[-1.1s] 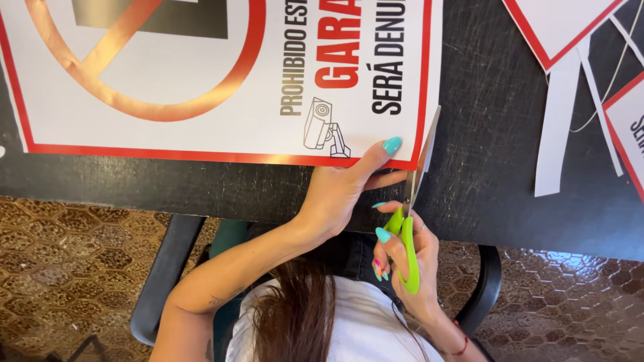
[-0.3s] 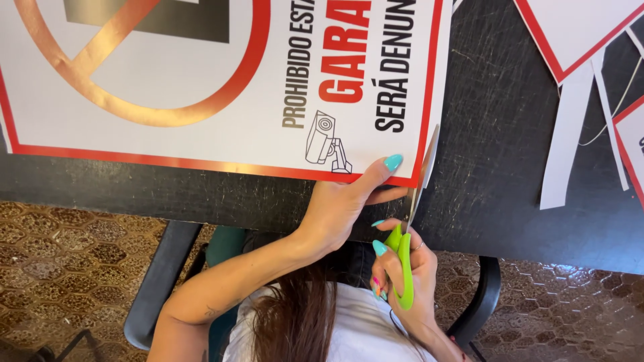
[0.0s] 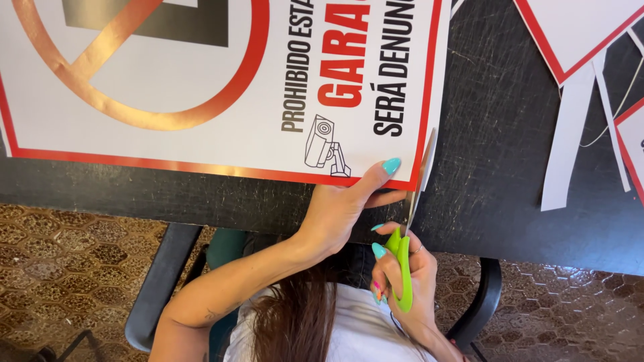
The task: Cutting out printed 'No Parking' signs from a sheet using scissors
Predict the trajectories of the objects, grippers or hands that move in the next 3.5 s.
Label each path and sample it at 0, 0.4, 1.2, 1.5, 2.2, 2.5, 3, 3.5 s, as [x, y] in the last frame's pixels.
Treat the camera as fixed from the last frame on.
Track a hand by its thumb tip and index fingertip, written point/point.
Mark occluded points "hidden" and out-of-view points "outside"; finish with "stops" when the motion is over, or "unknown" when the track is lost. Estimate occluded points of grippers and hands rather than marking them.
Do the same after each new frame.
large no-parking sign: [219, 55] [218, 53] [222, 68] stops
left hand: [390, 167]/[383, 137] [388, 165]/[383, 138] [385, 182]/[383, 160] [384, 181]/[382, 160] [383, 181]/[380, 161] [382, 180]/[378, 160] [382, 182]/[379, 161] [379, 178]/[382, 170]

